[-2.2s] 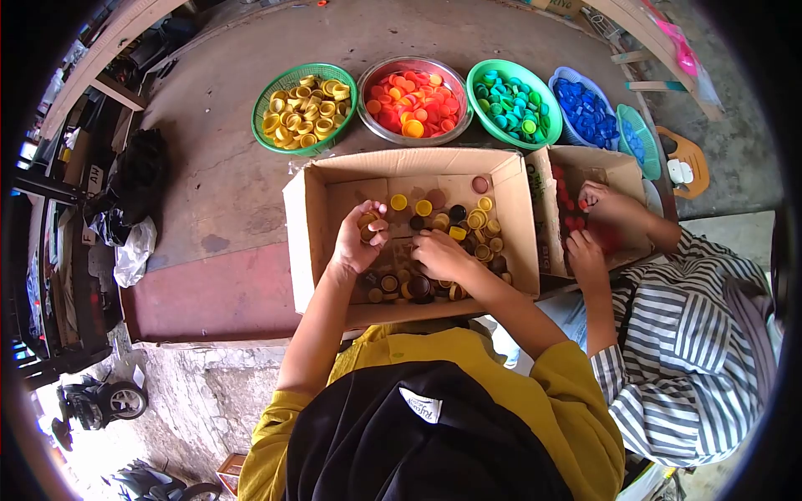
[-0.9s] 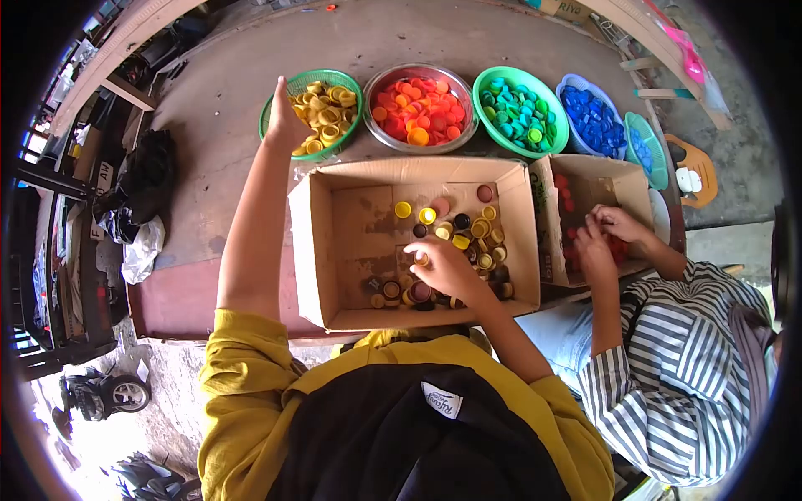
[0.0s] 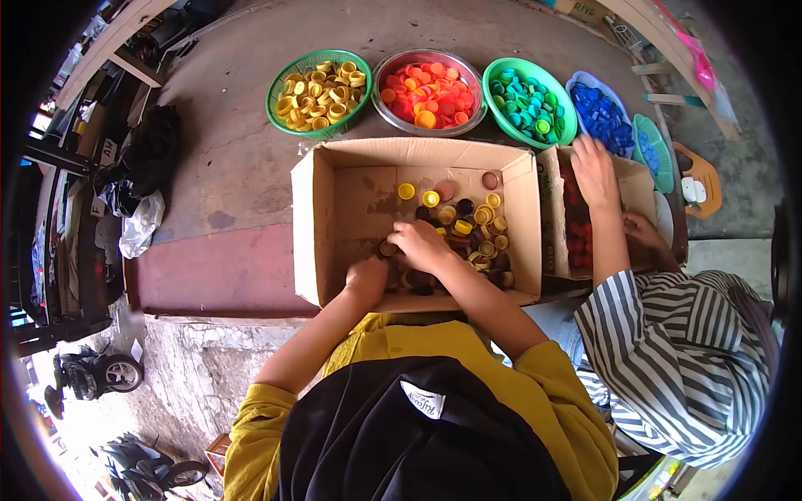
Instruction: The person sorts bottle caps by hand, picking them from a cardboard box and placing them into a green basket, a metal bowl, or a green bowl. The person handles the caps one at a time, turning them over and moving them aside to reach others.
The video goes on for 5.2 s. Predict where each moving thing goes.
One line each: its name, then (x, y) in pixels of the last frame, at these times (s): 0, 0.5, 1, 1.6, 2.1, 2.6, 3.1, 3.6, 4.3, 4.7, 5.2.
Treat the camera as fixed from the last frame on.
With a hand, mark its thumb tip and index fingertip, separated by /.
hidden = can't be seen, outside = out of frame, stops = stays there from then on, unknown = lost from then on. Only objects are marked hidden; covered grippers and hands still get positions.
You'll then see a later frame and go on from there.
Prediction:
gold bottle caps: hidden hidden (416, 217) (371, 219) hidden hidden hidden hidden hidden hidden hidden
yellow bottle cap: hidden hidden hidden hidden hidden hidden hidden (414, 234) (465, 175) stops
left hand: (377, 284)/(378, 272) (383, 276)/(385, 267) (399, 274)/(395, 271) (361, 200)/(378, 207) (330, 75)/(292, 62) (411, 278)/(402, 268) (414, 270)/(408, 257) (412, 234)/(412, 229) (368, 208)/(379, 216) (371, 209)/(374, 199) (352, 196)/(368, 196)
right hand: (401, 254)/(395, 243) (398, 246)/(398, 244) (427, 215)/(419, 215) (427, 228)/(430, 216) (419, 283)/(411, 262) (424, 263)/(419, 251) (422, 256)/(421, 246) (419, 248)/(417, 223) (408, 276)/(403, 260) (404, 288)/(399, 267) (408, 257)/(406, 241)

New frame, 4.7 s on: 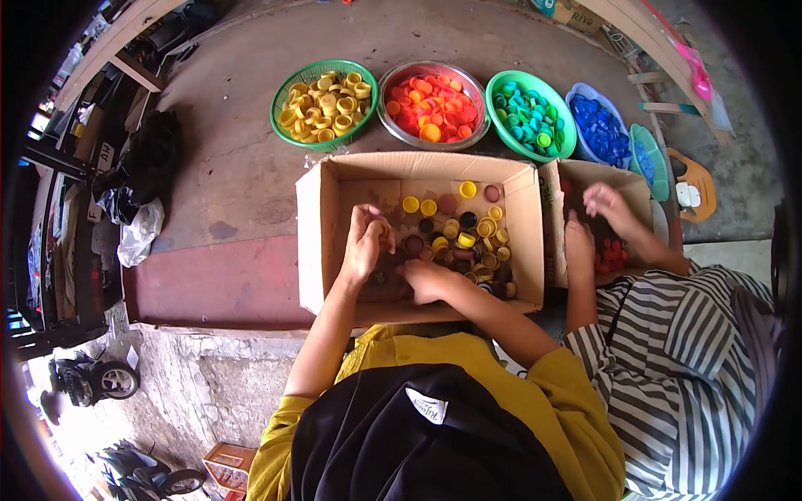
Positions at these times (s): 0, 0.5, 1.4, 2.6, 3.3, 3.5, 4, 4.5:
gold bottle cap: (379, 226) (371, 226) (397, 243) (359, 220) (352, 220) (369, 223) (404, 224) hidden
gold bottle caps: hidden hidden hidden hidden hidden (423, 257) (419, 228) hidden
left hand: (378, 224)/(382, 214) (360, 211)/(375, 211) (378, 206)/(401, 216) (338, 203)/(357, 203) (333, 205)/(348, 203) (351, 206)/(368, 206) (394, 201)/(418, 199) (333, 72)/(340, 71)
right hand: (409, 301)/(403, 280) (417, 273)/(414, 256) (395, 249)/(397, 214) (387, 299)/(385, 281) (415, 300)/(419, 295) (420, 246)/(408, 249) (418, 236)/(410, 205) (449, 245)/(449, 226)

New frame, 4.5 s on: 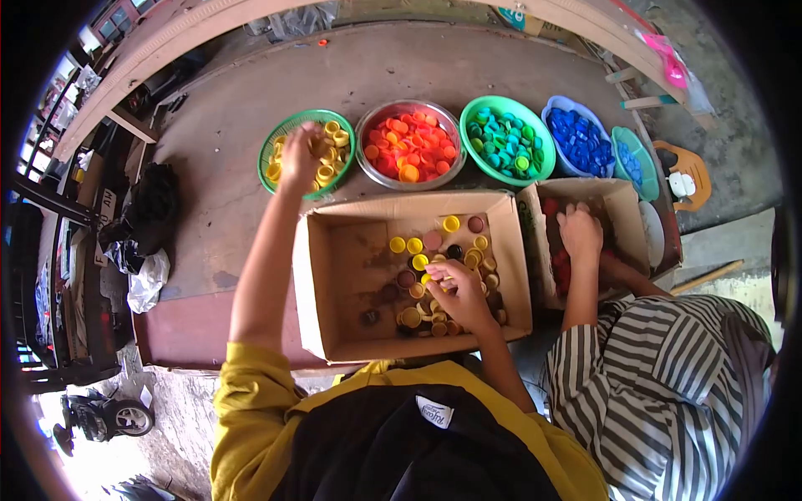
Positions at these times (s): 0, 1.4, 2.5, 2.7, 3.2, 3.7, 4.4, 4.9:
large gold bottle cap: hidden (441, 270) (323, 160) hidden hidden hidden hidden hidden
gold bottle cap: hidden hidden (429, 281) (425, 281) (414, 278) (298, 166) hidden hidden
gold bottle cap: hidden hidden hidden hidden hidden hidden (416, 286) (299, 172)
left hand: (307, 127)/(314, 125) (392, 277)/(386, 257) (336, 169)/(316, 146) (351, 181)/(313, 147) (426, 292)/(422, 268) (320, 159)/(306, 143) (422, 303)/(422, 278) (320, 171)/(299, 143)
right hand: (430, 285)/(429, 267) (446, 267)/(452, 262) (434, 284)/(427, 274) (433, 289)/(427, 285) (421, 276)/(418, 272) (424, 306)/(420, 304) (422, 282)/(421, 276) (447, 309)/(437, 306)

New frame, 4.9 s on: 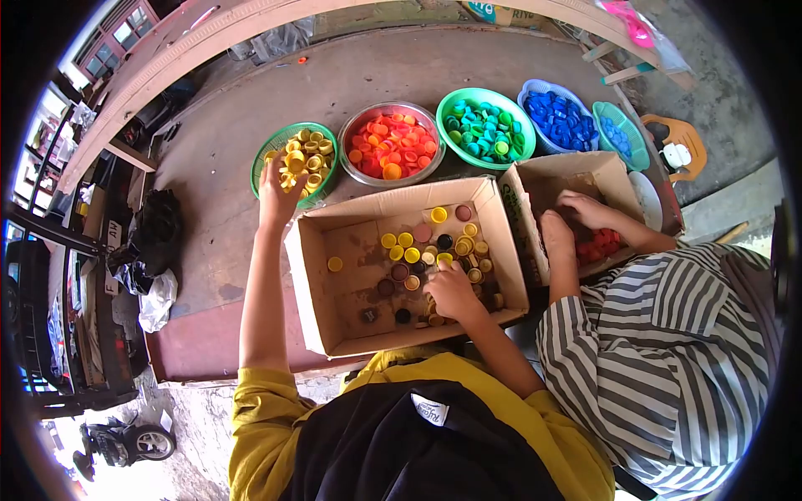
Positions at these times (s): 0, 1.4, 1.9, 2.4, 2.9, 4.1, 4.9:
left hand: (306, 176)/(284, 153) (350, 236)/(368, 244) (290, 142)/(253, 146) (409, 297)/(406, 287) (371, 259)/(382, 257) (263, 202)/(256, 199) (386, 294)/(383, 275)
right hand: (442, 296)/(432, 294) (418, 275)/(418, 258) (435, 294)/(424, 286) (417, 312)/(416, 305) (402, 282)/(405, 275) (410, 331)/(420, 307) (412, 325)/(407, 296)

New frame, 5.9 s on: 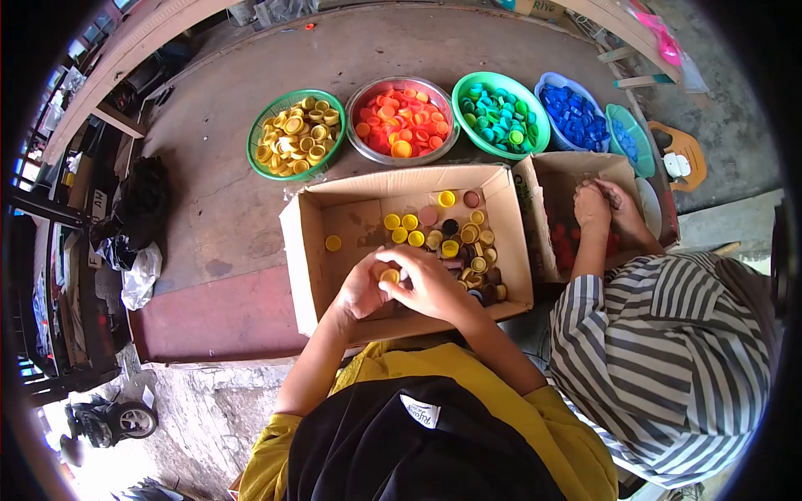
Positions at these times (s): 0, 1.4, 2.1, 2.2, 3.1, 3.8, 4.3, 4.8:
gold bottle caps: (390, 277) (426, 233) (291, 117) hidden hidden hidden hidden hidden
gold bottle cap: hidden hidden hidden hidden hidden hidden (448, 259) (377, 238)
left hand: (378, 246)/(403, 254) (393, 223)/(414, 223) (286, 124)/(297, 128) (284, 116)/(277, 115) (441, 286)/(442, 260) (395, 251)/(397, 239) (419, 241)/(420, 234) (374, 208)/(390, 210)
right hand: (388, 277)/(388, 260) (438, 230)/(436, 211) (454, 235)/(455, 219) (475, 235)/(471, 214) (462, 262)/(464, 253) (460, 274)/(451, 263) (445, 265)/(441, 248) (444, 245)/(442, 229)

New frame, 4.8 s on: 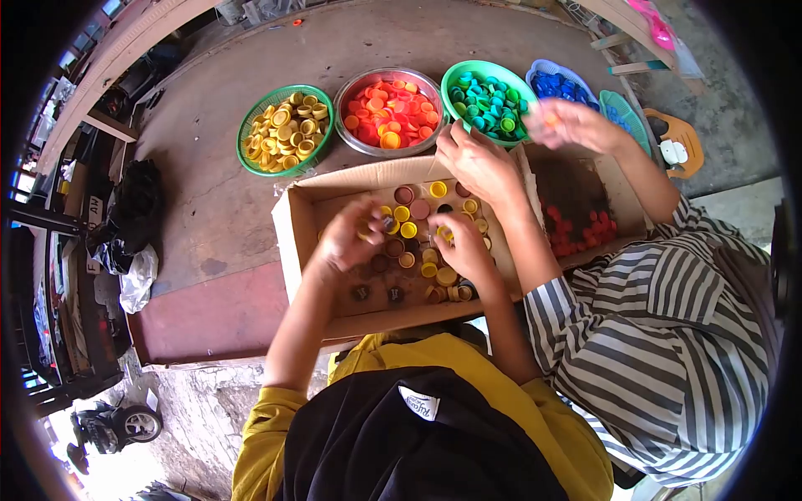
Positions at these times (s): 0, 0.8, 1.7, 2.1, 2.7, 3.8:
handful of gold bottle caps: hidden hidden (402, 246) (355, 216) hidden hidden
left hand: (364, 201)/(379, 202) (302, 164)/(267, 154) (387, 229)/(411, 226) (344, 194)/(365, 199) (307, 115)/(296, 101) (290, 127)/(265, 106)
right hand: (435, 236)/(433, 220) (431, 262)/(430, 247) (407, 271)/(402, 239) (437, 254)/(436, 228) (461, 255)/(461, 237) (493, 245)/(489, 225)

